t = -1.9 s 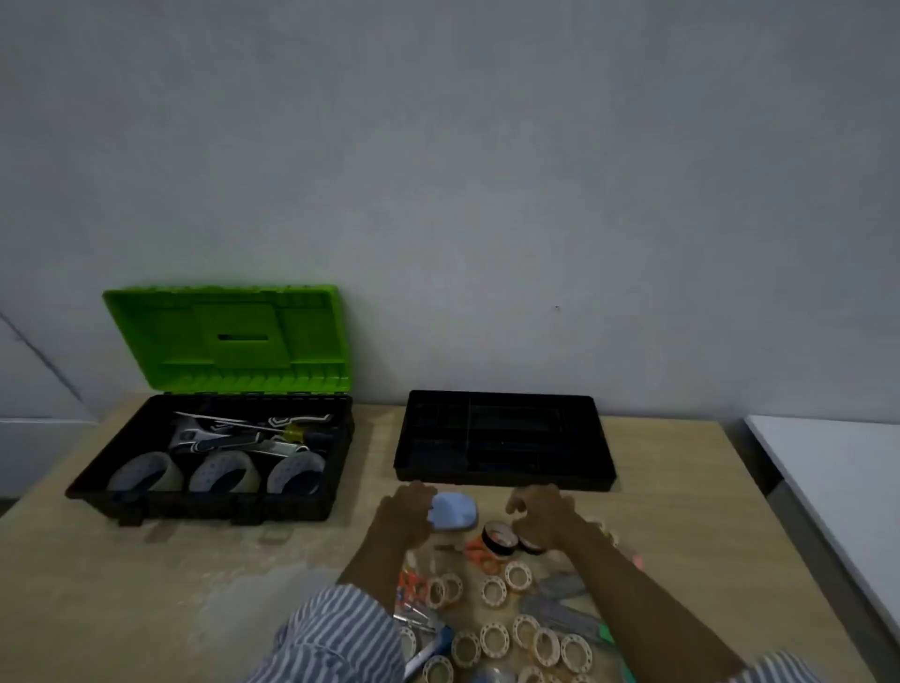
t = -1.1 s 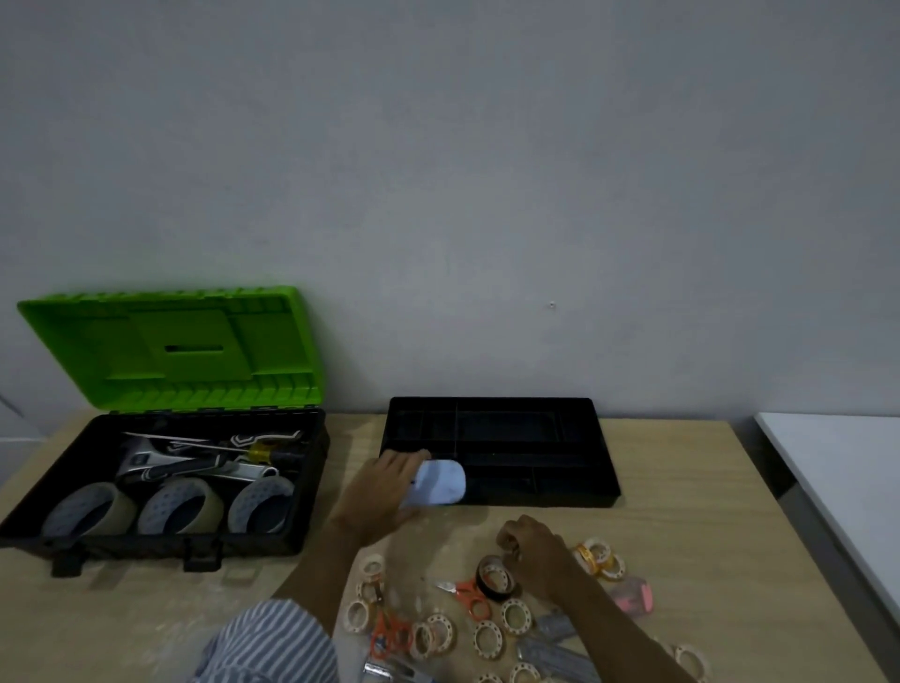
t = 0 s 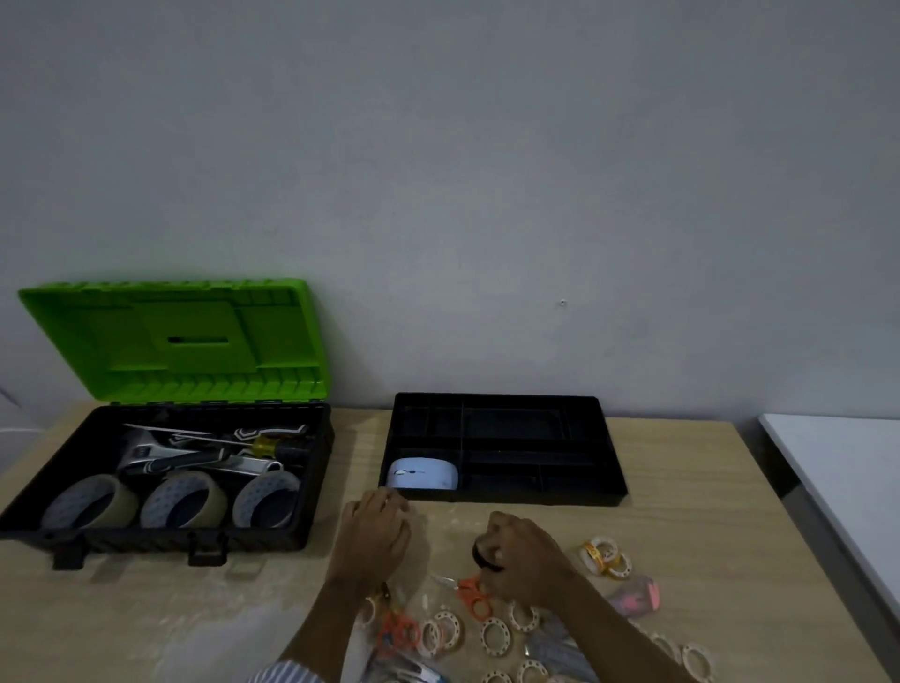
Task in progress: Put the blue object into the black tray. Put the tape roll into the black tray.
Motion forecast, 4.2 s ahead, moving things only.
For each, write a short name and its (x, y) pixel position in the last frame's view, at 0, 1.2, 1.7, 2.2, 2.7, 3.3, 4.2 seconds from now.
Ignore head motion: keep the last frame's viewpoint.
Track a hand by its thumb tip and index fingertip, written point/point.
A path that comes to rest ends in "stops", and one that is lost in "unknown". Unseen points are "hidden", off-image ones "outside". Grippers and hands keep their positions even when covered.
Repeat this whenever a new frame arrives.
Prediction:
black tape roll: (487, 555) (440, 455) stops
small orange tape roll: hidden (392, 490) (411, 450) (405, 453) stops
small clear tape roll: hidden (490, 563) (490, 563) (490, 563) (484, 530) (475, 476) (471, 479)
left hand: (408, 527)/(407, 527) (397, 494)/(397, 479) (402, 452)/(414, 444) (405, 505)/(411, 487) (422, 557)/(425, 515) (419, 552)/(425, 515) (426, 561)/(437, 529)
right hand: (480, 566)/(497, 562) (475, 528)/(471, 497) (484, 503)/(474, 474) (496, 531)/(487, 523) (493, 575)/(495, 559) (485, 471)/(482, 480) (477, 471)/(467, 467)

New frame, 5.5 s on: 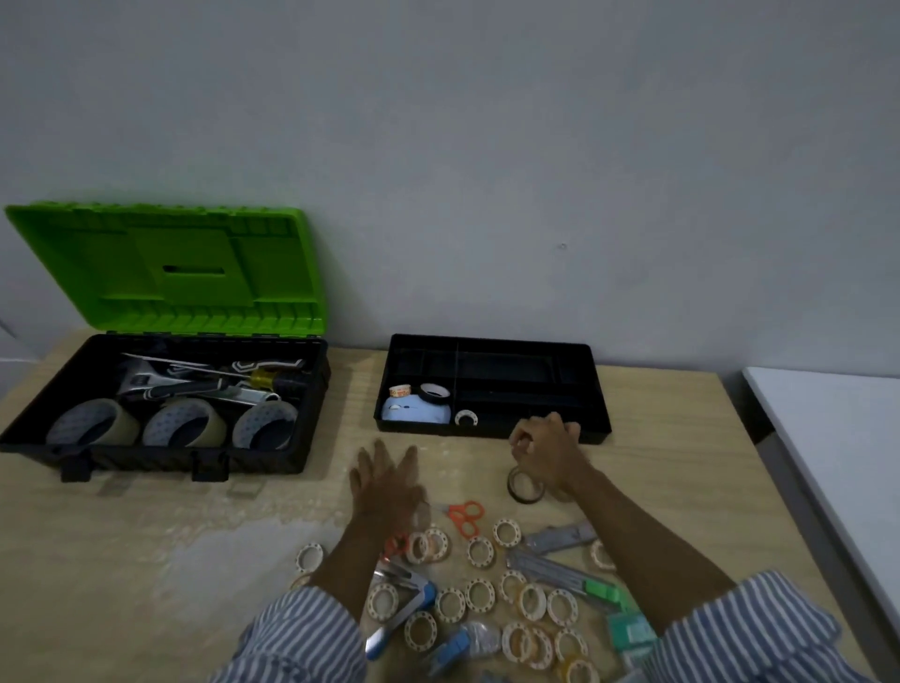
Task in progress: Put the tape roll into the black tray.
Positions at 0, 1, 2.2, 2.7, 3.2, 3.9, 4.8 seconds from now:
dark tape roll: (526, 484) (508, 476) (407, 368) (407, 371) (407, 371) hidden hidden
small clear tape roll: (418, 546) (418, 546) (418, 546) (418, 546) (434, 545) (407, 363) (406, 370)
left hand: (424, 483)/(415, 442) (438, 494)/(416, 437) (432, 491)/(416, 440) (421, 486)/(412, 445) (390, 484)/(391, 452) (387, 478)/(391, 453) (440, 503)/(434, 514)
right hand: (517, 445)/(513, 442) (520, 484)/(510, 479) (429, 381)/(418, 370) (456, 525)/(437, 512) (440, 541)/(429, 533) (422, 366)/(414, 357) (563, 483)/(556, 479)

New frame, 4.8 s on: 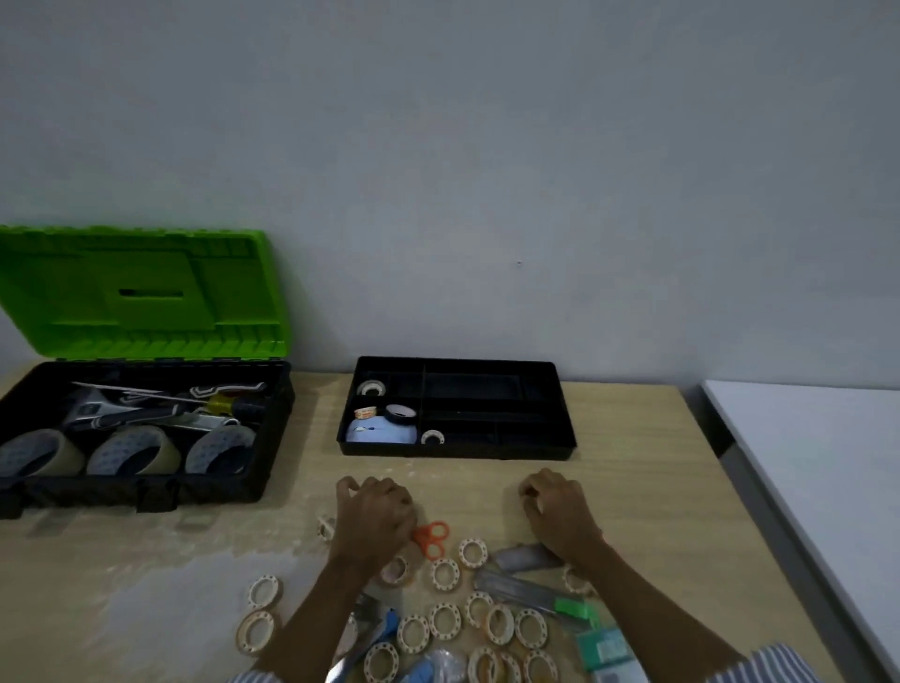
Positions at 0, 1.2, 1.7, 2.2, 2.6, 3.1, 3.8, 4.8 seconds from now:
small clear tape roll: (472, 552) (439, 415) stops
small clear tape roll: hidden hidden hidden hidden (532, 500) (506, 447) (465, 439) (465, 439)
small clear tape roll: hidden hidden (539, 508) (514, 513) (514, 513) (514, 513) (514, 513) (465, 402)
left hand: (403, 522)/(397, 534) (447, 414)/(429, 412) (434, 449)/(446, 437) (425, 491)/(436, 472) (428, 491)/(437, 474) (428, 493)/(437, 474) (489, 512)/(500, 491) (461, 402)/(463, 396)
right hand: (530, 496)/(523, 493) (508, 500)/(507, 499) (540, 482)/(518, 485) (534, 495)/(519, 484) (538, 487)/(522, 486) (507, 439)/(506, 436) (478, 415)/(484, 426) (541, 524)/(537, 518)

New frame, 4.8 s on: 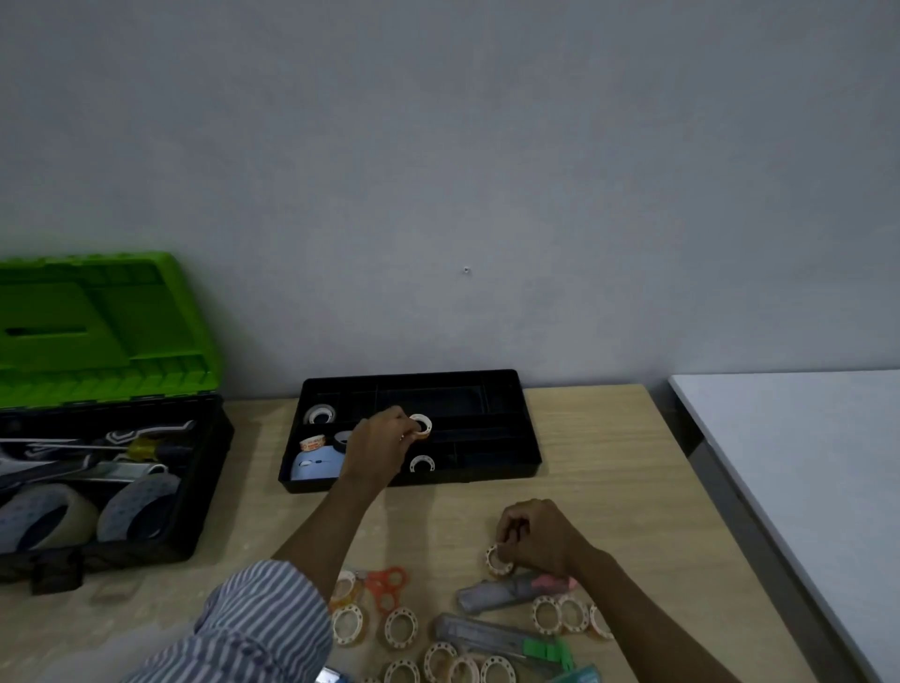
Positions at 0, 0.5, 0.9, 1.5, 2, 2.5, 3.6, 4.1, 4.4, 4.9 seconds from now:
small clear tape roll: (499, 559) (473, 445) (456, 428) (437, 433) stops
small clear tape roll: (401, 628) (401, 628) (401, 628) (401, 628) (401, 628) (401, 628) (480, 452) (468, 459) stops
small clear tape roll: (342, 587) (342, 587) (342, 587) (342, 587) (342, 587) hidden (338, 581) (360, 530) (413, 464) (444, 460)
left hand: (413, 426)/(417, 417) (410, 433)/(408, 424) (412, 428)/(415, 418) (411, 436)/(406, 431) (384, 470)/(390, 466) (357, 585)/(354, 544) (352, 590)/(355, 569) (376, 539)/(369, 514) (412, 472)/(410, 471) (440, 458)/(447, 456)
right hand: (506, 553)/(502, 546) (479, 442)/(485, 441) (460, 416)/(467, 422) (433, 418)/(443, 437) (438, 448)/(441, 435) (419, 582)/(403, 579) (492, 451)/(484, 452) (465, 447)/(469, 457) (492, 466)/(490, 460) (470, 462)/(459, 441)

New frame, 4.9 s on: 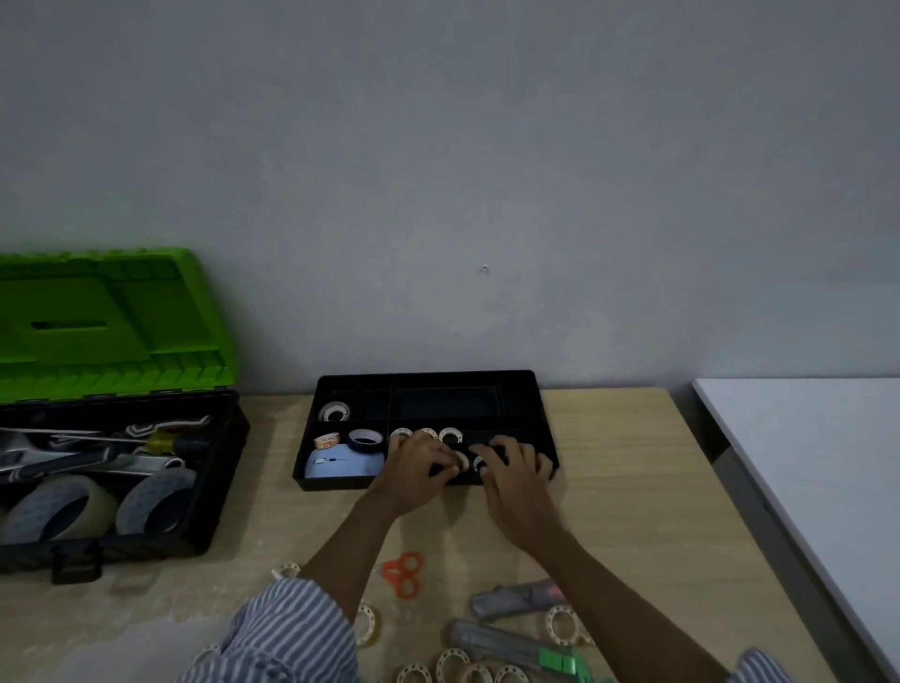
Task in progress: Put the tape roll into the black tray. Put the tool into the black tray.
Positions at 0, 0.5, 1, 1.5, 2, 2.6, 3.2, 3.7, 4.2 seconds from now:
pink utility knife in sleeve: (526, 599) (526, 599) (526, 599) (526, 599) (523, 602) (471, 442) (448, 410) stops
left hand: (455, 460)/(462, 459) (431, 466)/(420, 471) (400, 465)/(401, 461) (387, 547)/(369, 505) (408, 570)/(375, 514) (404, 546)/(373, 504) (402, 552)/(374, 504) (400, 549)/(373, 502) (410, 555)/(387, 509)
right hand: (485, 465)/(474, 443) (456, 464)/(459, 457) (443, 467)/(450, 464) (481, 531)/(475, 527) (533, 597)/(526, 574) (474, 448)/(474, 434) (440, 398)/(446, 406) (466, 402)/(465, 402) (514, 533)/(505, 533)

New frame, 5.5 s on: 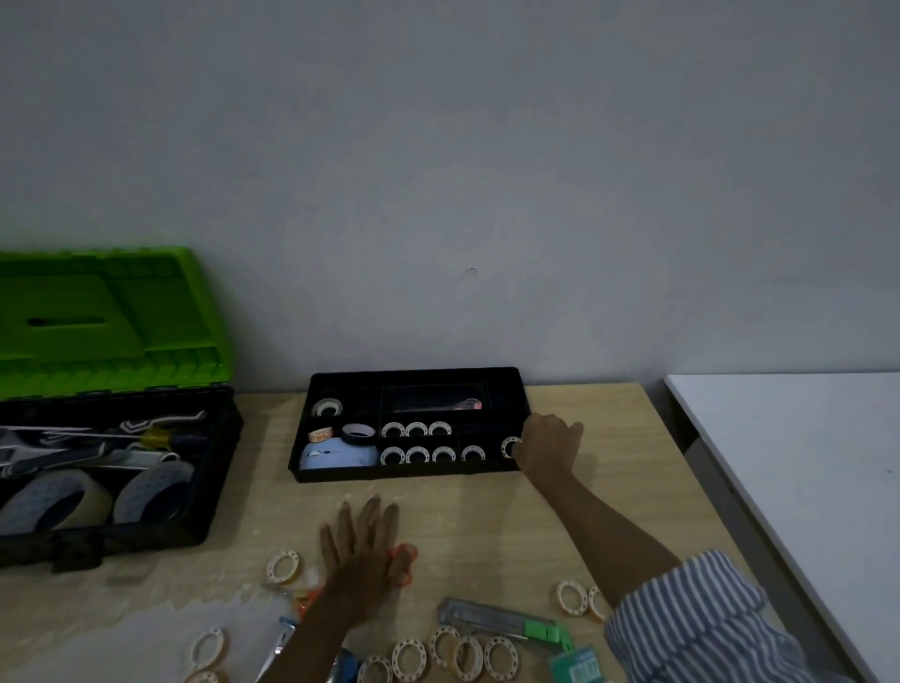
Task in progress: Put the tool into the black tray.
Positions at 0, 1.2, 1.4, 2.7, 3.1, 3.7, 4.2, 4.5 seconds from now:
small clear tape roll: (512, 448) (494, 453) (494, 453) (494, 453) (494, 453) (494, 453) (494, 453) hidden
small clear tape roll: (571, 597) (541, 562) (520, 464) (519, 454) (519, 454) hidden hidden hidden
small clear tape roll: (600, 603) (600, 603) (600, 603) (600, 603) (596, 605) (503, 438) (490, 426) (475, 448)
right hand: (523, 438)/(529, 434) (544, 550)/(540, 542) (525, 460)/(529, 461) (574, 547)/(564, 546) (590, 597)/(581, 578) (508, 440)/(522, 424) (499, 422)/(508, 426) (482, 439)/(496, 437)

